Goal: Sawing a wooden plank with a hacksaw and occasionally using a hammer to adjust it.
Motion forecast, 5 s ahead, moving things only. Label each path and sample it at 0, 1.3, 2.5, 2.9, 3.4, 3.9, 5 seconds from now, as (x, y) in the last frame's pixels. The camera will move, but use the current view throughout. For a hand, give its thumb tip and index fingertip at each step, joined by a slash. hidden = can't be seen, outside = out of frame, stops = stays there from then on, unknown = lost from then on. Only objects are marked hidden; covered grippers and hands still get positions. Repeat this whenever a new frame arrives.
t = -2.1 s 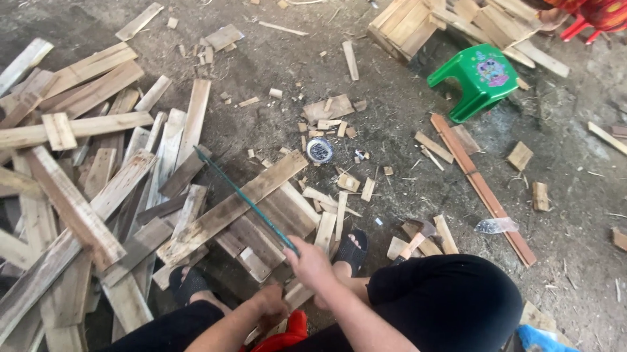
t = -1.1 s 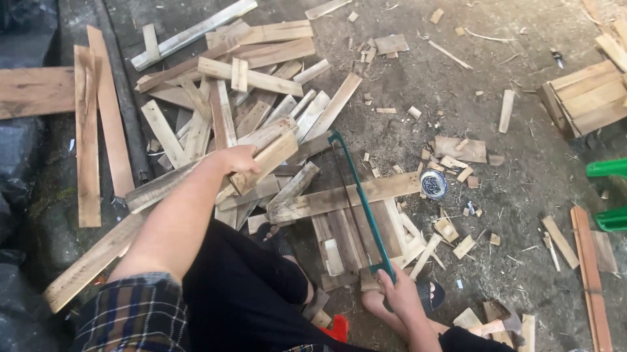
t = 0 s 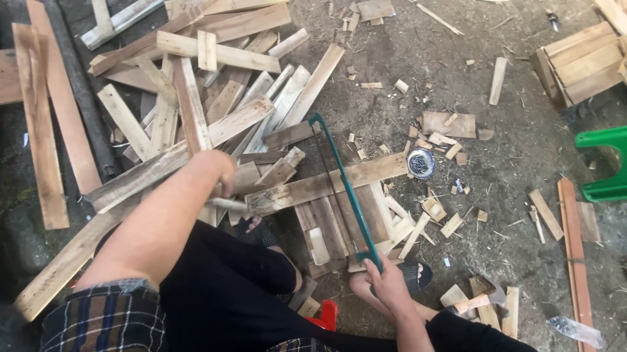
teal hacksaw: (350, 191) (347, 186) (358, 195) (362, 214) (360, 216) (339, 146) (327, 144)
left hand: (223, 199)/(221, 187) (314, 197)/(311, 176) (301, 193)/(302, 179) (302, 195)/(302, 179) (304, 192)/(302, 181) (302, 187)/(303, 181) (314, 188)/(315, 167)
right hand: (368, 264)/(366, 256) (370, 252)/(361, 249) (382, 268)/(380, 254) (390, 300)/(380, 309) (390, 302)/(382, 307) (355, 203)/(350, 201) (344, 206)/(344, 200)

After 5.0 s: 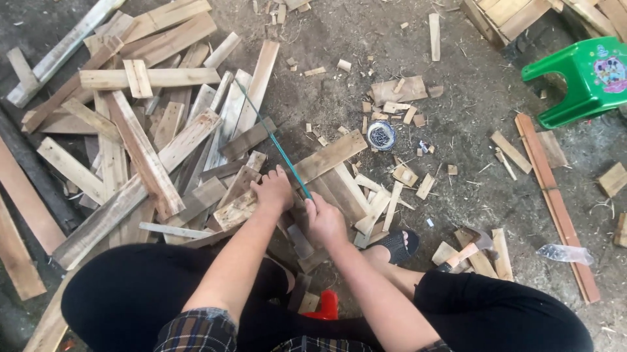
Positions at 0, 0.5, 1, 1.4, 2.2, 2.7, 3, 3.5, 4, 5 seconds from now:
teal hacksaw: (276, 144) (311, 187) (294, 162) (305, 172) (288, 147) (302, 171) (280, 137) (324, 201) (285, 143) (288, 155)
left hand: (279, 189)/(276, 168) (286, 191)/(280, 175) (282, 186)/(279, 175) (288, 185)/(283, 172) (285, 182)/(284, 177) stops
right hand: (306, 202)/(307, 195) (345, 251)/(342, 244) (325, 219)/(325, 211) (338, 235)/(337, 225) (320, 208)/(317, 202) (332, 231)/(330, 225) (311, 195)/(308, 193) (363, 278)/(358, 290) (319, 202)/(317, 199) (319, 218)/(320, 210)

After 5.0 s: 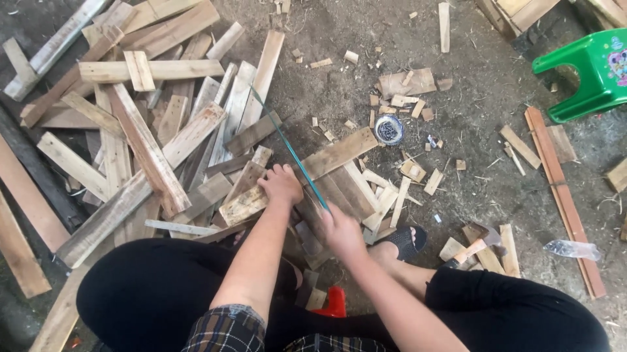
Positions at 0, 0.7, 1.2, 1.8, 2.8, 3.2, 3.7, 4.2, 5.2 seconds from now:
teal hacksaw: (291, 150) (279, 138) (323, 171) (325, 197) (323, 196) (281, 145) (320, 183) (315, 180) (310, 181)
right hand: (324, 213)/(324, 205) (308, 195)/(310, 191) (354, 238)/(350, 228) (368, 270)/(362, 267) (359, 265)/(354, 255) (311, 200)/(311, 196) (357, 254)/(349, 251) (348, 243)/(345, 254) (340, 244)/(334, 240)

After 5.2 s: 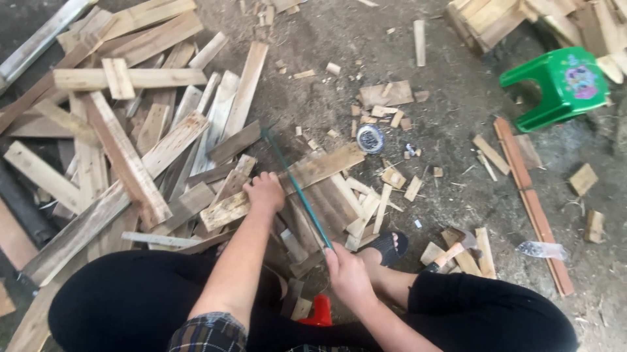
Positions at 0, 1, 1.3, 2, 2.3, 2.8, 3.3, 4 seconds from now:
teal hacksaw: (298, 190) (298, 188) (276, 140) (274, 141) (286, 155) (288, 160) (300, 172) (289, 162)
long weathered wooden plank: (284, 185) (285, 186) (286, 186) (282, 184) (291, 190) (295, 190) (299, 197) (289, 193)
left hand: (271, 186)/(270, 180) (274, 187)/(271, 180) (273, 184)/(271, 182) (268, 181)/(267, 182) (279, 188)/(274, 189) (283, 193)/(278, 193) (283, 199)/(279, 199) (259, 194)/(260, 178)
right hand: (328, 251)/(322, 248) (328, 247)/(327, 247) (299, 190)/(301, 199) (309, 205)/(306, 198) (321, 221)/(316, 213) (317, 216)/(314, 216) (326, 227)/(320, 222) (323, 224)/(315, 219)

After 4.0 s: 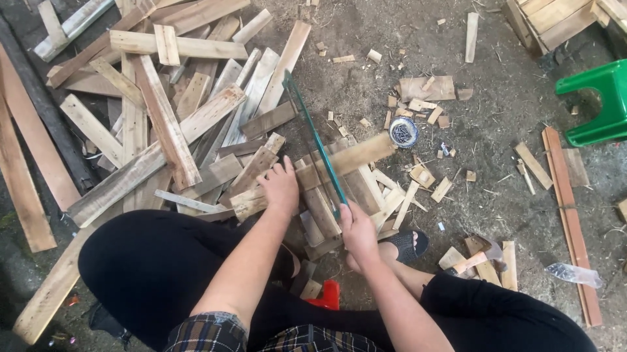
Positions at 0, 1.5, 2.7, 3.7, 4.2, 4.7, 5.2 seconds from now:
teal hacksaw: (318, 143) (302, 119) (330, 159) (334, 196) (328, 184) (324, 183) (314, 174)
left hand: (284, 173)/(287, 157) (284, 179)/(283, 172) (282, 179)/(281, 172) (286, 187)/(282, 175) (287, 187)/(282, 173) (284, 185)/(281, 174) (279, 181)/(277, 172)
right hand: (345, 208)/(338, 203) (325, 185)/(325, 162) (351, 227)/(350, 200) (368, 279)/(367, 249) (362, 267)/(362, 237) (362, 267)/(360, 238) (351, 251)/(350, 224)

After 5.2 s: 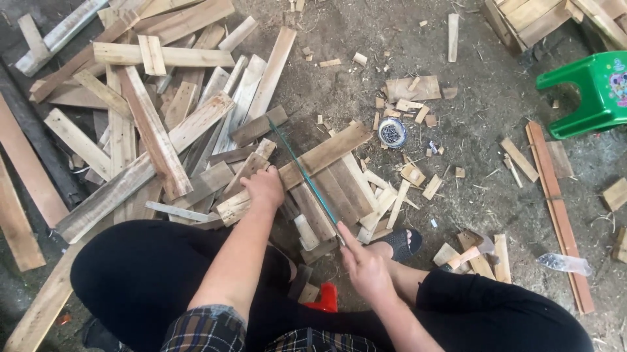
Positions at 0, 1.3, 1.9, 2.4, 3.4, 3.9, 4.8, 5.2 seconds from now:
teal hacksaw: (305, 176) (324, 169) (385, 154) (321, 174) stops
long weathered wooden plank: (296, 172) (284, 170) (229, 154) (215, 167) (234, 175) (235, 174) (247, 199) (254, 201)
left hand: (271, 186)/(269, 177) (259, 174)/(261, 169) (212, 172)/(207, 162) (171, 195)/(179, 172) (193, 194)/(207, 163) (198, 195)/(210, 165) (207, 210)/(202, 211) (218, 209)/(205, 208)
right hand: (345, 250)/(343, 223) (360, 242)/(355, 220) (387, 237)/(397, 213) (317, 251)/(321, 221) (364, 194)/(366, 182) (362, 198)/(373, 181) (387, 192)/(398, 172) (372, 195)/(400, 173)

